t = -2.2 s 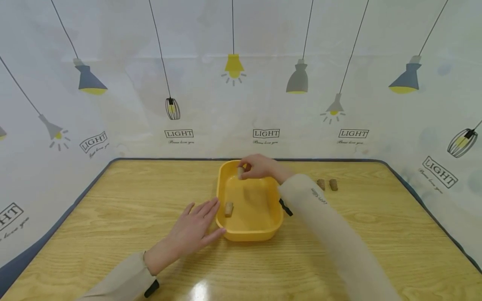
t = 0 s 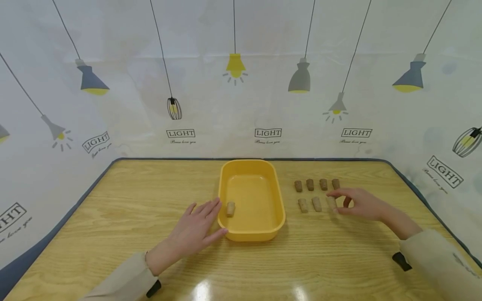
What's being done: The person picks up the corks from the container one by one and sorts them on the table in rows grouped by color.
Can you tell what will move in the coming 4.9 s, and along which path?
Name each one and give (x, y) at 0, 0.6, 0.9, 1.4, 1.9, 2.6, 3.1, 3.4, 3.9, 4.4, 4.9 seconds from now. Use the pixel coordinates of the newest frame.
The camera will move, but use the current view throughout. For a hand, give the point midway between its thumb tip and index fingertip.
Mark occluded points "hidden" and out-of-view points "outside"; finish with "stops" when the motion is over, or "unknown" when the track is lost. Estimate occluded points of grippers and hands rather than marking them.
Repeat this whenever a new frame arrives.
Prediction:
right hand: (326, 200) (332, 203) (328, 201) (327, 200) (327, 199) (312, 178) (288, 173) (275, 178) (254, 177) (240, 172) (238, 186)

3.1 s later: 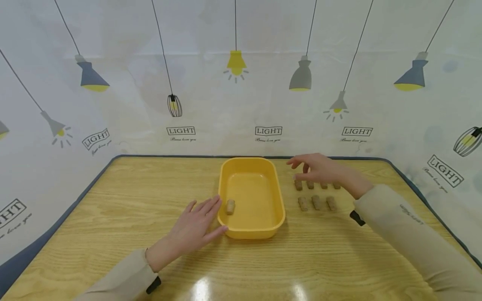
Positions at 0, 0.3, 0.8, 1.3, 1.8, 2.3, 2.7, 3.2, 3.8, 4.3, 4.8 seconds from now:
light tan cork: (230, 207) (230, 207) (230, 207) (230, 207) (230, 207) (230, 207) (230, 207) (230, 207) (230, 207) (231, 205) (234, 187)
right hand: (288, 171) (276, 177) (254, 175) (241, 170) (238, 184) (235, 193) (233, 198) (233, 204) (232, 206) (233, 204) (235, 187)

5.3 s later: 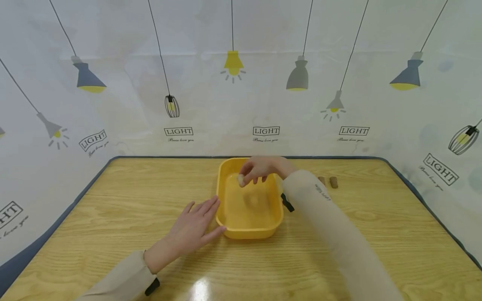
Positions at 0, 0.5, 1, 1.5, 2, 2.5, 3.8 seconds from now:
light tan cork: (242, 180) (254, 180) (269, 181) (292, 182) (317, 189) (337, 194) hidden
right hand: (241, 181) (254, 179) (268, 180) (289, 180) (312, 187) (331, 191) unknown

